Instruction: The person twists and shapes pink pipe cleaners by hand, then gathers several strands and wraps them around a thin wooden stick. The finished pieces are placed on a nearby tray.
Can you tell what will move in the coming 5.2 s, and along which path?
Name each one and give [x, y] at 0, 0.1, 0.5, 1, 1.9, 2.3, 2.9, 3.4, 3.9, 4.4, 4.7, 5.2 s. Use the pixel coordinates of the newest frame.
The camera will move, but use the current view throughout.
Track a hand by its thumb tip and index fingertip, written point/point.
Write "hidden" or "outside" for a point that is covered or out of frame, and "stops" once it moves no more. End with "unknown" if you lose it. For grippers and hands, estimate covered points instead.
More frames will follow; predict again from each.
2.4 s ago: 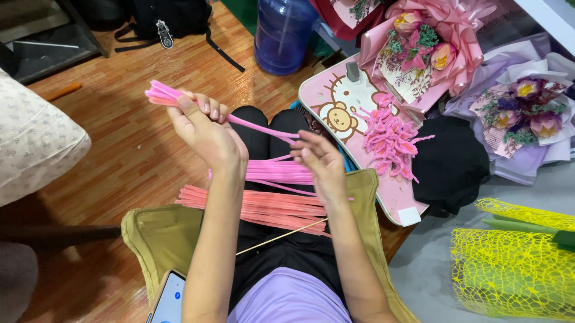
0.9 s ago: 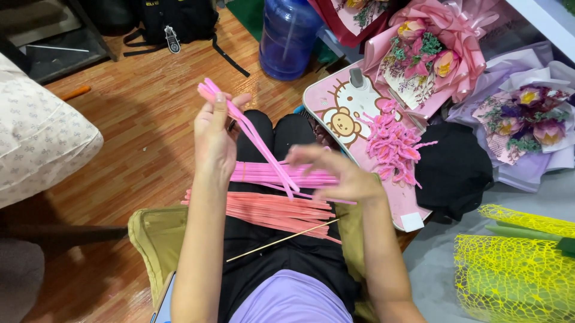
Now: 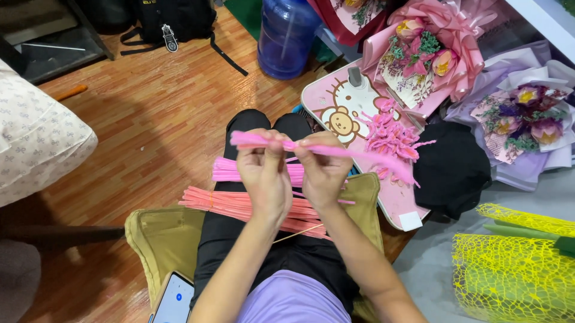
small bunch of pink and coral pipe cleaners: [289, 145] [285, 156] [304, 163] [269, 134] [282, 141] [293, 135] [275, 142] [282, 152] [290, 174] [292, 167] [293, 168] [265, 156]
left hand: [277, 138]/[270, 139] [289, 144]/[283, 163] [292, 162]/[306, 171] [265, 121]/[258, 126] [288, 143]/[273, 129] [289, 146]/[287, 123] [273, 142]/[276, 131] [274, 147]/[277, 144] [295, 178]/[292, 173] [297, 168]/[301, 165] [303, 169]/[308, 165] [257, 146]/[266, 145]
right hand: [299, 143]/[303, 144] [302, 146]/[315, 137] [297, 159]/[299, 146] [290, 137]/[281, 140] [291, 146]/[288, 136] [299, 139]/[299, 132] [334, 129]/[329, 117] [289, 158]/[292, 146] [288, 167]/[293, 161] [308, 162]/[313, 153] [311, 156]/[305, 139] [288, 181]/[292, 182]

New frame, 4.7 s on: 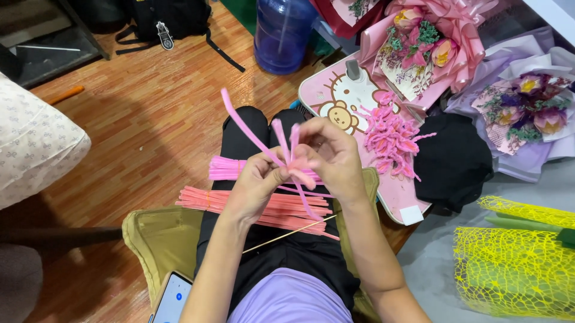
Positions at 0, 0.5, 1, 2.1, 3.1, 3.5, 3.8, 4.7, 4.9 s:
small bunch of pink and coral pipe cleaners: [287, 165] [260, 153] [277, 155] [249, 145] [288, 163] [295, 160] [282, 160] [228, 129] [227, 128]
left hand: [298, 166]/[303, 161] [252, 143]/[262, 142] [282, 155]/[278, 150] [248, 144]/[246, 141] [295, 169]/[293, 166] [286, 159]/[287, 163] [281, 155]/[284, 155] [235, 129]/[231, 126] [224, 126]/[233, 126]
right hand: [304, 152]/[299, 135] [284, 177]/[288, 179] [306, 132]/[306, 133] [350, 131]/[301, 98] [295, 142]/[249, 134] [311, 135]/[275, 156] [322, 127]/[298, 166] [269, 242]/[268, 234] [278, 240]/[277, 238]

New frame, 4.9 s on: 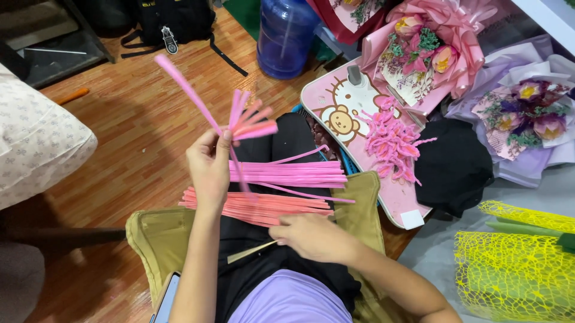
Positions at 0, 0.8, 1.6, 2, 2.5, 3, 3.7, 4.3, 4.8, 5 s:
small bunch of pink and coral pipe cleaners: [231, 131] [280, 169] [261, 164] [327, 196] [299, 173] [294, 167] [303, 174] [308, 178] [310, 177] [297, 164]
thin wooden stick: [280, 240] [350, 138] [342, 146] [371, 121] [358, 154] [338, 187] [362, 143] [362, 145] [344, 140] [342, 140]
left hand: [229, 129]/[237, 129] [273, 164]/[280, 166] [266, 161]/[263, 169] [328, 184]/[323, 191] [305, 161]/[298, 168] [294, 149]/[287, 158] [298, 164]/[297, 172] [304, 173]/[303, 173] [305, 164]/[304, 169] [295, 157]/[293, 154]
right hand: [280, 243]/[278, 241] [337, 133]/[335, 117] [315, 140]/[312, 141] [352, 114]/[353, 112] [336, 159]/[334, 161] [326, 191]/[324, 199] [334, 133]/[333, 131] [330, 141]/[327, 139] [325, 139]/[320, 136] [321, 134]/[318, 128]

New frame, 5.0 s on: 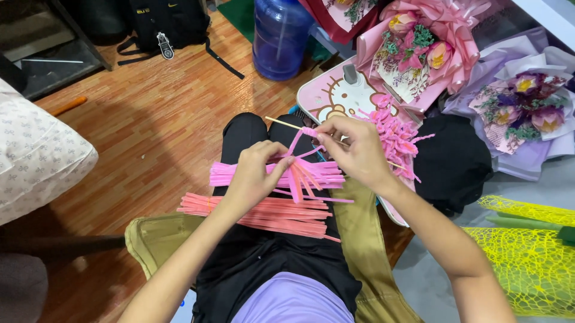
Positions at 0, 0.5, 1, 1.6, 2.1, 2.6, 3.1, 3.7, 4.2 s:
small bunch of pink and coral pipe cleaners: [295, 167] [291, 171] [292, 195] [287, 162] [259, 144] [287, 151] [265, 140] [294, 155] [290, 164]
thin wooden stick: [337, 143] [355, 151] [349, 162] [325, 145] [348, 140] [326, 138] [325, 137] [325, 137] [326, 149]
left hand: [292, 159]/[290, 157] [289, 162]/[287, 170] [291, 188]/[293, 188] [287, 165]/[284, 165] [289, 149]/[290, 153] [287, 147]/[283, 150] [288, 157]/[283, 161] [288, 151]/[287, 149] [281, 158]/[281, 164]
right hand: [317, 136]/[314, 130] [327, 167]/[322, 175] [330, 180]/[328, 183] [313, 147]/[311, 145] [315, 150]/[312, 157] [308, 137]/[306, 131] [310, 149]/[309, 160] [305, 140]/[304, 136] [315, 149]/[317, 160]

